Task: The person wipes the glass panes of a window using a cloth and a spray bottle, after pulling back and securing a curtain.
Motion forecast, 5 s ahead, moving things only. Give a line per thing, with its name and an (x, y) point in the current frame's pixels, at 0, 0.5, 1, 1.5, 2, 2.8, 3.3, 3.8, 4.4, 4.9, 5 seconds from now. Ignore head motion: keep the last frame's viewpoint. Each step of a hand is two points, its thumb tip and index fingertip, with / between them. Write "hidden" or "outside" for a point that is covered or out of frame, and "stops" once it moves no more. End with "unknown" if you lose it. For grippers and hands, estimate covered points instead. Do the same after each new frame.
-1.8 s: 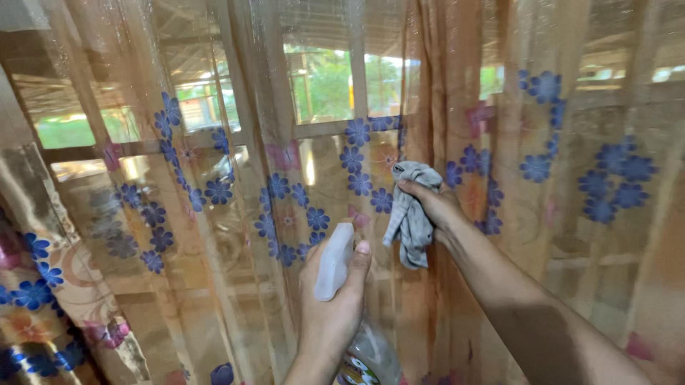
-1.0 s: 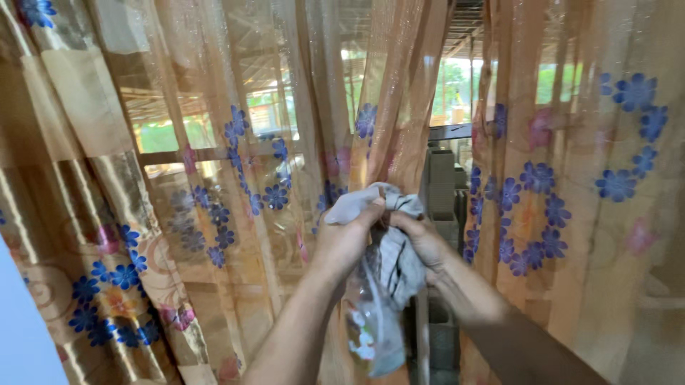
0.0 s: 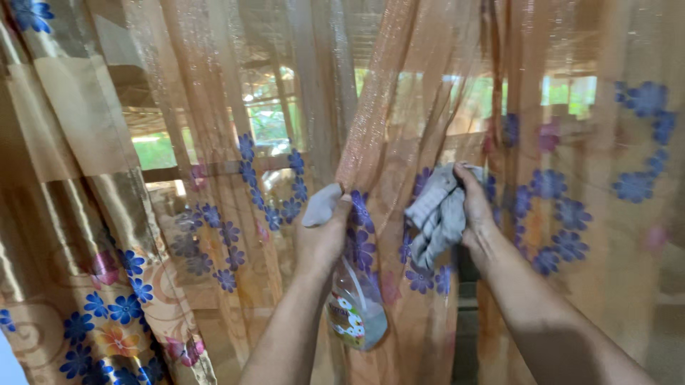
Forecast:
clear spray bottle with white trigger: (351, 291) (318, 254) (274, 266) (234, 258) (223, 235) (166, 245) (130, 243) (97, 271) (58, 250) (66, 243) (45, 241)
gray cloth: (437, 217) (332, 204) (286, 209) (254, 207) (232, 183) (174, 207) (137, 202) (154, 221) (129, 225) (103, 203) (81, 190)
sheer orange floral curtain: (353, 171) (303, 143) (261, 157) (222, 169) (212, 151) (157, 154) (125, 159) (122, 174) (111, 170) (90, 150) (69, 145)
gold satin floral curtain: (75, 214) (75, 214) (75, 214) (75, 214) (75, 214) (75, 214) (75, 214) (75, 214) outside outside outside
left hand: (347, 199)/(337, 192) (309, 186)/(297, 183) (265, 200)/(262, 197) (241, 202)/(234, 191) (214, 185)/(211, 179) (152, 193)/(134, 189) (119, 191)/(107, 195) (117, 220)/(110, 216) (62, 196)/(46, 187) (60, 183)/(55, 179) (42, 181)/(34, 177)
right hand: (454, 166)/(440, 172) (307, 169)/(326, 149) (267, 169)/(267, 158) (228, 167)/(218, 169) (225, 148)/(211, 152) (149, 180)/(155, 181) (121, 189)/(129, 188) (133, 197)/(130, 200) (114, 196)/(113, 195) (84, 179)/(86, 181) (66, 170)/(75, 167)

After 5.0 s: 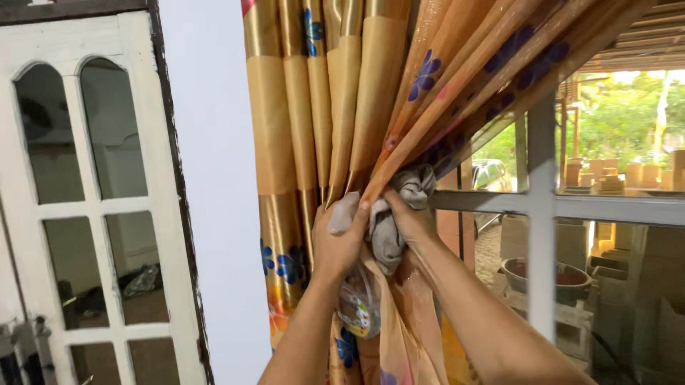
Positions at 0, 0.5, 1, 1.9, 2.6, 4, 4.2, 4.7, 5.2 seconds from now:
clear spray bottle with white trigger: (356, 291) (334, 271) (290, 271) (417, 240) (376, 286) (336, 265) (333, 265) (327, 259) (358, 273)
gray cloth: (392, 219) (354, 198) (343, 175) (412, 185) (424, 184) (370, 172) (382, 175) (388, 161) (398, 162)
sheer orange floral curtain: (407, 155) (380, 146) (376, 122) (445, 100) (448, 121) (368, 90) (373, 94) (371, 121) (389, 79)
gold satin floral curtain: (316, 176) (297, 164) (276, 162) (362, 142) (365, 152) (308, 128) (308, 136) (316, 139) (328, 131)
left hand: (367, 205)/(354, 195) (332, 194)/(350, 196) (294, 222)/(281, 209) (421, 240)/(415, 223) (408, 224)/(413, 207) (358, 206)/(361, 194) (356, 208)/(361, 197) (357, 199)/(362, 184) (393, 217)/(395, 193)
right hand: (386, 190)/(386, 185) (330, 194)/(361, 176) (324, 178)/(357, 160) (384, 180)/(380, 176) (415, 177)/(417, 168) (345, 153)/(358, 149) (358, 161)/(367, 158) (399, 138)/(414, 111) (369, 144)/(360, 133)

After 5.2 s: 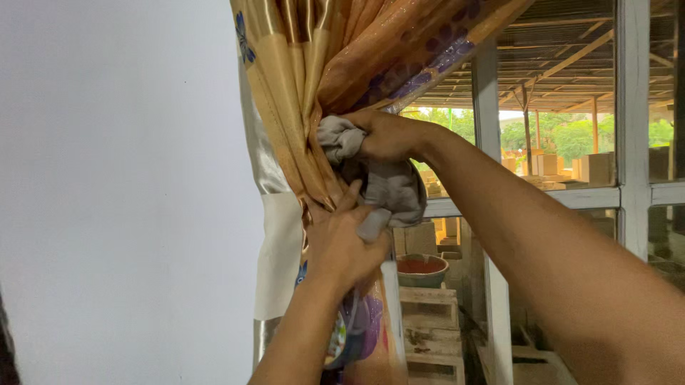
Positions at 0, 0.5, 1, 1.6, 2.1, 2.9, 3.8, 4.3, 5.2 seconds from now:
clear spray bottle with white trigger: (351, 310) (348, 295) (370, 295) (370, 304) (388, 306) (379, 243) (555, 323) (538, 346) (670, 346)
gray cloth: (377, 173) (423, 202) (412, 263) (420, 326) (432, 347) (427, 261) (518, 304) (497, 305) (613, 301)
sheer orange floral curtain: (369, 80) (393, 128) (394, 146) (394, 150) (399, 156) (386, 95) (438, 141) (419, 116) (443, 63)
gold satin floral curtain: (294, 139) (310, 142) (307, 146) (312, 155) (315, 152) (305, 110) (348, 129) (335, 121) (343, 80)
left hand: (383, 235)/(377, 208) (390, 213)/(385, 204) (383, 200)/(374, 194) (391, 202)/(362, 188) (386, 199)/(339, 176) (326, 156)/(257, 156) (385, 219)/(429, 190) (390, 206)/(368, 180) (378, 174)/(372, 139)
right hand: (344, 154)/(326, 142) (424, 165)/(422, 153) (409, 242)/(424, 196) (351, 264)/(365, 208) (392, 241)/(406, 221) (356, 200)/(365, 137) (529, 251)/(513, 223) (517, 268)/(507, 225) (656, 257)/(655, 201)

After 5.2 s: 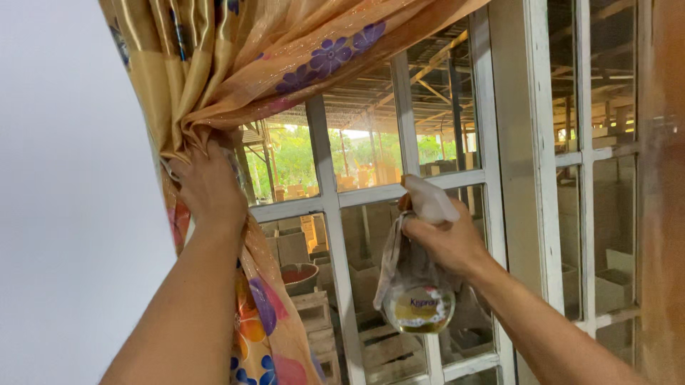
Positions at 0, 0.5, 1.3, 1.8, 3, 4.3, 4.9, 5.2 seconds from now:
clear spray bottle with white trigger: (420, 278) (378, 331) (401, 290) (259, 242) (233, 237) (239, 155) (237, 132) (243, 146)
gray cloth: (392, 257) (343, 327) (375, 285) (305, 258) (290, 250) (405, 177) (397, 177) (380, 175)
sheer orange floral curtain: (273, 86) (256, 92) (256, 88) (264, 90) (266, 117) (277, 85) (285, 64) (292, 71)
gold satin floral curtain: (177, 91) (166, 103) (163, 99) (165, 92) (173, 117) (176, 88) (158, 49) (168, 61)
left hand: (222, 182)/(213, 150) (209, 198)/(206, 166) (217, 217)/(205, 169) (217, 204)/(206, 161) (250, 221)/(215, 155) (251, 153)/(219, 147) (247, 133)/(215, 123) (254, 150)/(225, 137)
right hand: (408, 223)/(407, 187) (345, 280)/(342, 258) (389, 232)/(396, 223) (232, 183)/(228, 145) (209, 169)/(207, 166) (406, 131)/(406, 124) (386, 165)/(397, 143) (377, 154)/(394, 144)

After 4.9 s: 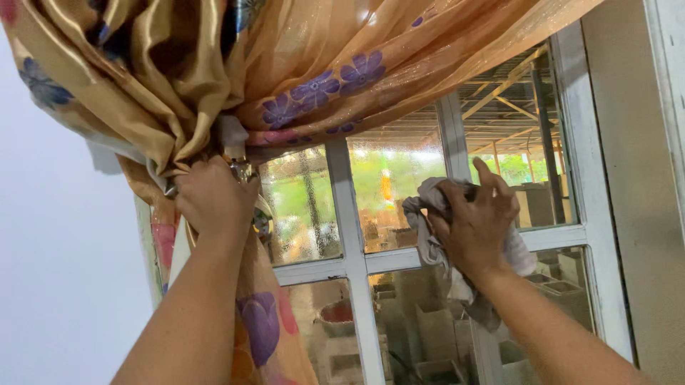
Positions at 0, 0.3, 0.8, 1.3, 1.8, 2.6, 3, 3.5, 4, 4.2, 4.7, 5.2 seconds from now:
clear spray bottle with white trigger: (246, 182) (254, 197) (259, 195) (256, 199) (266, 190) (253, 226) (248, 232) (165, 227) (144, 201) (152, 207) stops
gray cloth: (444, 235) (423, 229) (386, 227) (387, 227) (378, 238) (408, 153) (389, 247) (321, 225) (295, 200) (285, 236) (272, 226) (280, 213)
sheer orange floral curtain: (300, 102) (310, 109) (304, 106) (297, 108) (290, 97) (301, 118) (288, 123) (212, 102) (204, 90) (214, 98) (212, 96) (213, 116)
gold satin floral curtain: (155, 102) (169, 112) (194, 122) (182, 120) (171, 109) (188, 141) (178, 147) (31, 125) (0, 91) (31, 109) (17, 107) (38, 124)
left hand: (258, 182)/(221, 174) (266, 201)/(234, 188) (271, 200)/(239, 191) (269, 197)/(235, 191) (266, 166)/(234, 176) (266, 223)/(230, 215) (256, 237)/(218, 221) (171, 213)/(125, 206) (159, 195)/(113, 185) (171, 209)/(124, 195) (169, 216)/(120, 199) (167, 212)/(119, 198)
right hand: (430, 216)/(442, 189) (418, 202)/(441, 188) (397, 254)/(380, 214) (406, 238)/(384, 212) (392, 243)/(378, 215) (431, 186)/(401, 171) (407, 263)/(379, 235) (341, 240)/(310, 218) (318, 233)/(287, 200) (308, 247)/(270, 231) (295, 231)/(257, 210) (296, 213)/(275, 205)

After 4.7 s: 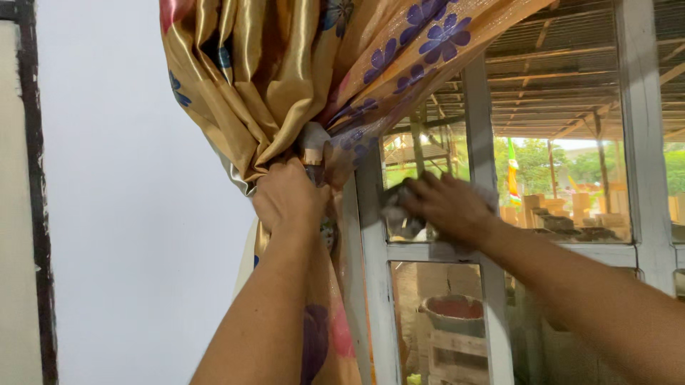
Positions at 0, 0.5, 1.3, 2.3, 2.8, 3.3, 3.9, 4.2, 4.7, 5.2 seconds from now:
clear spray bottle with white trigger: (317, 182) (316, 183) (313, 178) (320, 188) (338, 208) (361, 215) (370, 217) (370, 216) (360, 237) (360, 241)
gray cloth: (407, 209) (413, 198) (428, 148) (430, 147) (490, 219) (540, 229) (595, 178) (582, 232) (451, 354) (450, 304)
sheer orange floral curtain: (369, 91) (367, 108) (370, 92) (375, 102) (399, 116) (430, 121) (431, 130) (427, 140) (402, 187) (398, 177)
gold satin floral curtain: (246, 107) (256, 119) (243, 104) (254, 117) (281, 133) (310, 138) (320, 146) (320, 152) (303, 200) (299, 192)
left hand: (330, 192)/(297, 176) (328, 188)/(296, 175) (328, 180)/(295, 171) (332, 198)/(302, 183) (354, 207)/(319, 198) (358, 226)/(340, 210) (368, 235)/(349, 217) (370, 233)/(348, 216) (356, 253)/(342, 202) (360, 253)/(339, 204)
right hand: (428, 216)/(395, 193) (429, 199)/(410, 190) (414, 172)/(403, 155) (434, 189)/(434, 150) (514, 230)/(497, 214) (568, 257)/(536, 224) (599, 220)/(615, 174) (588, 258)/(587, 233) (446, 383)/(416, 359) (431, 323)/(410, 299)

